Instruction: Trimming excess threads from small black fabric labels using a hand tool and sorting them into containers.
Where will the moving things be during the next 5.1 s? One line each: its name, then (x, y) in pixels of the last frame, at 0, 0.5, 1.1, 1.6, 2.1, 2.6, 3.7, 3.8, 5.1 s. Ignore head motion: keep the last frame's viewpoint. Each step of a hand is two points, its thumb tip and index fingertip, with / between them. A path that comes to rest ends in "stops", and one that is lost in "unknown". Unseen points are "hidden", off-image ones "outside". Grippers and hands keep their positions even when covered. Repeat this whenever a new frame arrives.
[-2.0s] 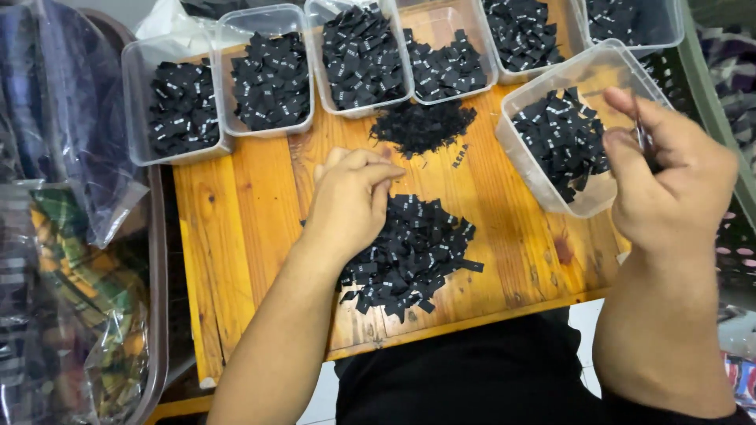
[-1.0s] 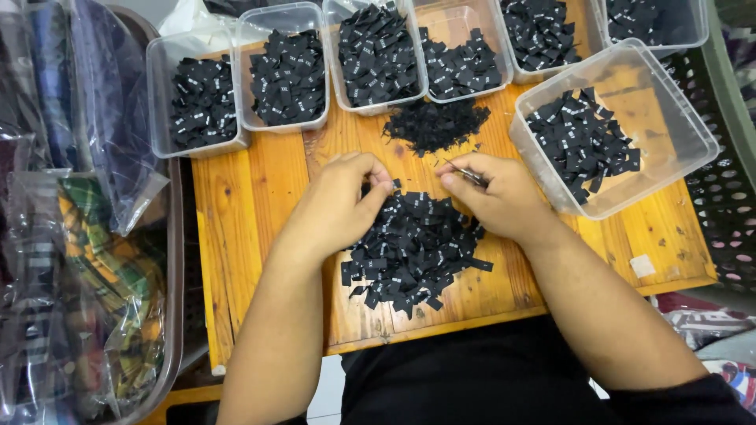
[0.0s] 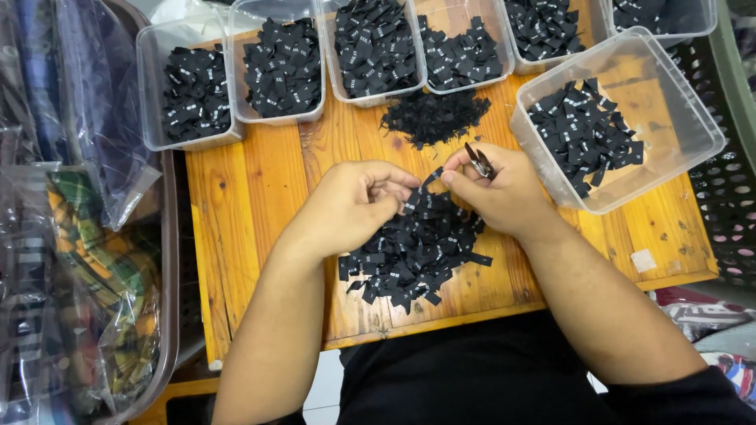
black thread snips: (480, 163) (472, 178) (484, 169) (460, 151) (433, 165) (434, 164) (437, 158) stops
small black fabric label: (425, 185) (425, 182) (435, 173) (422, 156) (415, 151) (416, 152) (417, 148) (417, 148) (402, 150)
left hand: (396, 199)/(417, 184) (408, 175)/(423, 179) (431, 174)/(428, 155) (418, 163)/(421, 151) (412, 157)/(415, 149) (413, 159)/(415, 150) (414, 153)/(416, 146) (412, 152)/(413, 143) (402, 153)/(402, 139)
right hand: (446, 175)/(444, 168) (435, 173)/(431, 169) (447, 173)/(445, 163) (463, 161)/(441, 154) (442, 177)/(436, 189) (444, 172)/(439, 188) (450, 164)/(440, 187) (452, 162)/(442, 184) (452, 169)/(438, 162)

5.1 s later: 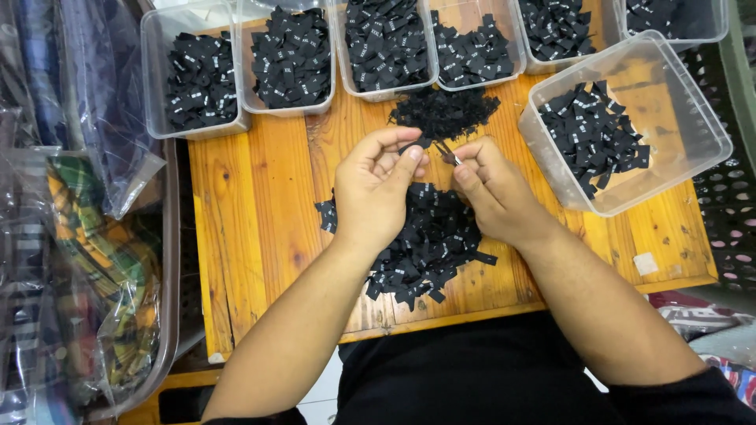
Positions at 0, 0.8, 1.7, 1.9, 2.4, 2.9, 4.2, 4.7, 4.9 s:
black thread snips: (450, 156) (443, 160) (444, 159) (444, 158) (443, 158) (444, 157) (489, 145) (489, 156) (486, 158)
small black fabric label: (415, 145) (423, 147) (428, 148) (428, 148) (427, 148) (428, 147) (434, 149) (445, 159) (453, 162)
left hand: (415, 148)/(415, 134) (421, 152)/(427, 146) (424, 153)/(432, 151) (424, 154)/(432, 151) (424, 154)/(433, 153) (425, 153)/(435, 150) (432, 154)/(435, 143) (430, 176)/(447, 145) (432, 179)/(450, 148)
right hand: (463, 167)/(448, 159) (450, 171)/(446, 160) (455, 168)/(449, 158) (453, 167)/(446, 158) (452, 168)/(446, 159) (451, 165)/(444, 158) (474, 149)/(466, 135) (461, 156)/(456, 144) (463, 157)/(462, 147)

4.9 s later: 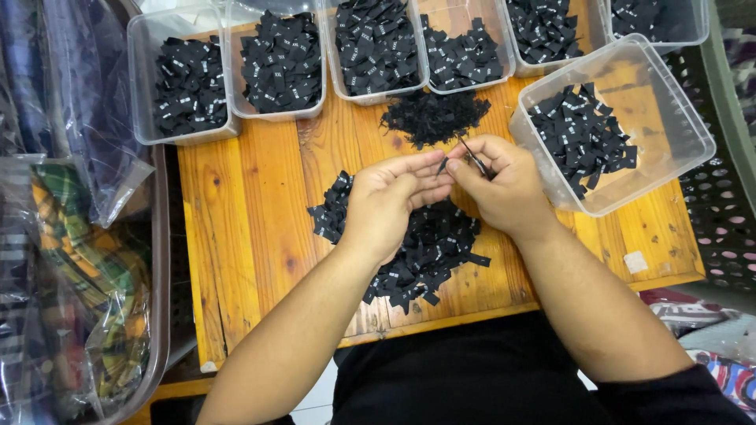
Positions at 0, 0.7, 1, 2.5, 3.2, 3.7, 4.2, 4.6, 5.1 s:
black thread snips: (476, 161) (482, 153) (486, 149) (439, 154) (430, 158) (431, 158) (435, 157) (473, 166) (632, 126)
small black fabric label: (443, 165) (445, 159) (450, 153) (406, 137) (409, 144) (410, 143) (412, 144) (439, 164) (602, 118)
left hand: (423, 183)/(440, 151) (427, 166)/(434, 162) (421, 163)/(431, 160) (398, 147)/(401, 124) (406, 147)/(411, 142) (406, 148)/(412, 143) (405, 149)/(411, 139) (431, 172)/(432, 145) (392, 158)/(402, 146)
right hand: (454, 161)/(452, 151) (464, 152)/(462, 153) (465, 149)/(462, 153) (450, 159)/(434, 169) (441, 166)/(434, 175) (441, 164)/(436, 177) (448, 163)/(439, 174) (447, 167)/(446, 160) (611, 130)/(619, 137)

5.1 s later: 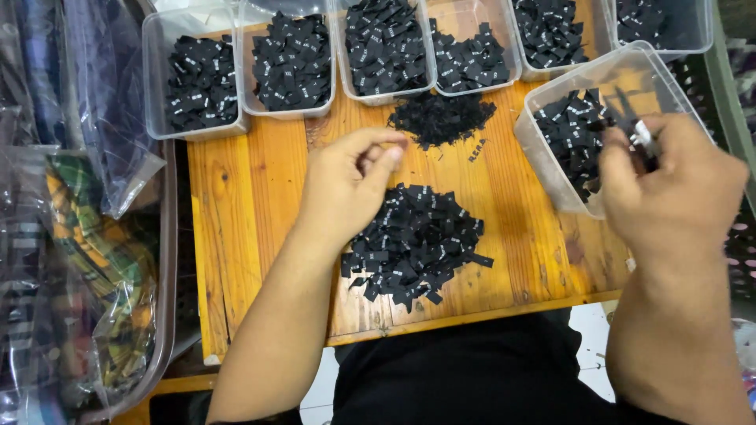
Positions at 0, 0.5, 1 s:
black thread snips: (637, 130) (492, 188) (462, 180)
left hand: (399, 156)/(409, 145) (434, 205)/(443, 194) (416, 178)/(410, 182)
right hand: (616, 134)/(624, 140) (491, 196)/(487, 190) (453, 189)/(459, 192)

